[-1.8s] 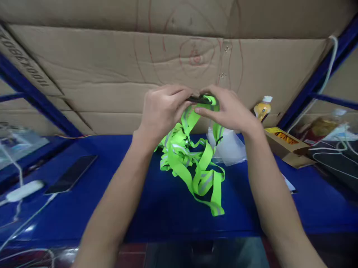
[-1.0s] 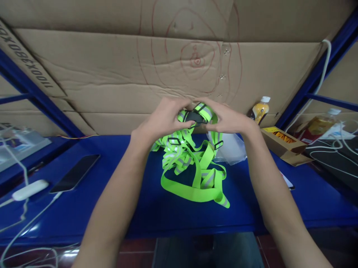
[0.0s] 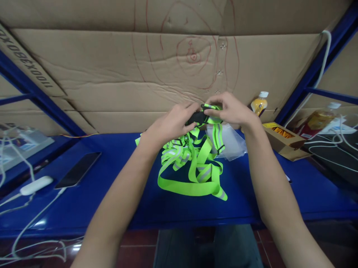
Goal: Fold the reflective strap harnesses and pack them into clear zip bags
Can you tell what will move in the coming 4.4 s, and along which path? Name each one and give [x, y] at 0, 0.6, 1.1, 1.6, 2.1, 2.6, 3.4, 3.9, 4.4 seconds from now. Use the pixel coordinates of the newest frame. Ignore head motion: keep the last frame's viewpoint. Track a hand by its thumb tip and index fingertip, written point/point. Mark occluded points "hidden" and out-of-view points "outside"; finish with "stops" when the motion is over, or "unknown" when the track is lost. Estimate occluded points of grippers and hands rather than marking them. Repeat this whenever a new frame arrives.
neon green reflective strap harness: [199, 149] [200, 147] [198, 123] [200, 130] [204, 139] [204, 137] [197, 133] [188, 131] [187, 132]
left hand: [196, 124]/[202, 115] [188, 105]/[180, 105] unknown
right hand: [204, 113]/[206, 115] [217, 93]/[225, 97] [320, 60]/[305, 80] unknown

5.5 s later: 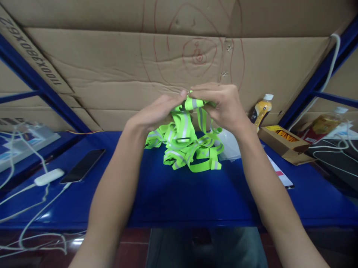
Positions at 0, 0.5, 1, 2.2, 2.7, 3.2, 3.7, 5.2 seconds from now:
neon green reflective strap harness: [193, 128] [198, 129] [195, 130] [199, 127] [189, 119] [199, 124] [203, 125] [195, 123]
left hand: [192, 94]/[191, 111] [196, 116]/[190, 111] [190, 94]/[185, 110] [202, 99]/[191, 120] [193, 114]/[190, 95] [207, 103]/[196, 101] [206, 108]/[198, 124] [202, 122]/[189, 124]
right hand: [200, 106]/[187, 105] [185, 118]/[189, 107] [196, 111]/[190, 114] [197, 114]/[199, 114] [192, 115]/[186, 95] [199, 122]/[197, 109] [204, 121]/[213, 119] [198, 130]/[198, 114]

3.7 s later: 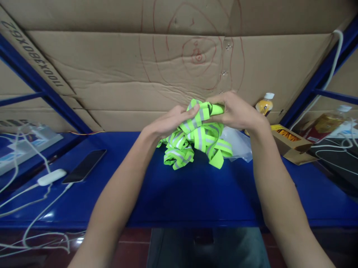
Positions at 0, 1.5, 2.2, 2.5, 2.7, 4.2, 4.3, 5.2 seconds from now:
neon green reflective strap harness: [202, 125] [195, 123] [202, 122] [202, 123] [201, 124] [203, 125] [202, 135] [205, 151]
left hand: [205, 107]/[197, 124] [201, 121]/[189, 124] [209, 125]/[194, 121] [209, 116]/[189, 123] [208, 104]/[187, 119] [199, 118]/[192, 112] [192, 121]/[203, 128] [216, 167]/[210, 160]
right hand: [203, 121]/[213, 119] [198, 130]/[197, 113] [202, 122]/[206, 120] [198, 115]/[198, 115] [191, 112]/[198, 113] [205, 115]/[207, 114] [204, 129]/[206, 124] [204, 137]/[213, 144]

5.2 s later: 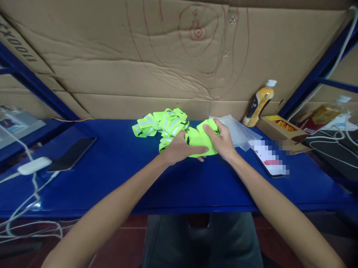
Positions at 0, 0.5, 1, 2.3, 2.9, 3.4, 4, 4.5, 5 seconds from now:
neon green reflective strap harness: [202, 138] [207, 145] [203, 138] [203, 148] [202, 149] [198, 151] [200, 148] [241, 114] [251, 111]
clear zip bag: [235, 131] [235, 131] [235, 131] [235, 131] [235, 131] [235, 131] [235, 131] [235, 131] [224, 130]
left hand: [214, 155]/[207, 148] [202, 153]/[202, 150] [205, 135]/[205, 134] [213, 160]/[204, 152] [207, 161]/[205, 138] unknown
right hand: [202, 123]/[211, 132] [197, 133]/[202, 147] [198, 137]/[202, 136] [200, 130]/[208, 143] [199, 131]/[204, 146] [198, 130]/[189, 135] [189, 153]/[187, 139] [248, 100]/[244, 107] [264, 96]/[255, 103]

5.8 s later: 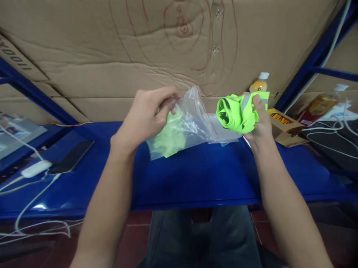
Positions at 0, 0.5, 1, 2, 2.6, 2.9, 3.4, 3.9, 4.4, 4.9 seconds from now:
neon green reflective strap harness: [241, 112] [225, 121] [216, 122] [207, 128] [203, 129] [198, 133] [201, 130] [194, 133] [193, 128] [191, 130]
clear zip bag: [179, 125] [176, 136] [182, 141] [177, 130] [175, 133] [174, 134] [176, 133] [175, 134] [171, 129] [179, 134]
left hand: [177, 103]/[182, 109] [175, 113]/[181, 118] [198, 134]/[192, 122] [198, 141]/[193, 117] [202, 136]/[197, 122] [201, 139]/[195, 126] [206, 138]/[201, 122] [196, 141]/[196, 120] [194, 135]/[193, 116] [200, 140]/[190, 129]
right hand: [248, 91]/[241, 101] [225, 108]/[225, 109] [211, 115]/[214, 112] [198, 126]/[200, 120] [193, 126]/[196, 122] [195, 128]/[193, 127] [205, 119]/[200, 118] [190, 135]/[184, 129] [193, 130]/[190, 118] [195, 133]/[195, 128]

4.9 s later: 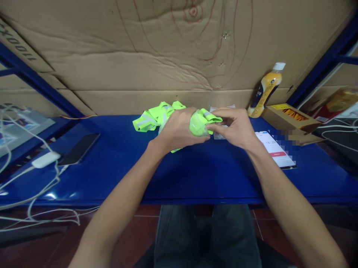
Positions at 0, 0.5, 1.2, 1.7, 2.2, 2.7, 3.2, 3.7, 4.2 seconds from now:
neon green reflective strap harness: [199, 124] [188, 127] [191, 144] [194, 141] [195, 141] [192, 141] [193, 137] [194, 139] [192, 142]
clear zip bag: [187, 127] [185, 127] [191, 140] [193, 138] [194, 138] [191, 137] [193, 134] [193, 135] [191, 139]
left hand: [207, 135]/[197, 123] [212, 129]/[202, 120] [208, 117]/[203, 131] [189, 109]/[190, 125] [194, 113]/[194, 119] [192, 113]/[191, 120] [185, 109]/[187, 117] [191, 112]/[189, 115] [197, 117]/[191, 121]
right hand: [203, 127]/[203, 122] [202, 126]/[199, 116] [197, 129]/[218, 133] [195, 117]/[202, 119] [198, 118]/[205, 120] [203, 116]/[207, 121] [209, 113]/[212, 114] [204, 115]/[211, 118] [196, 118]/[200, 118]

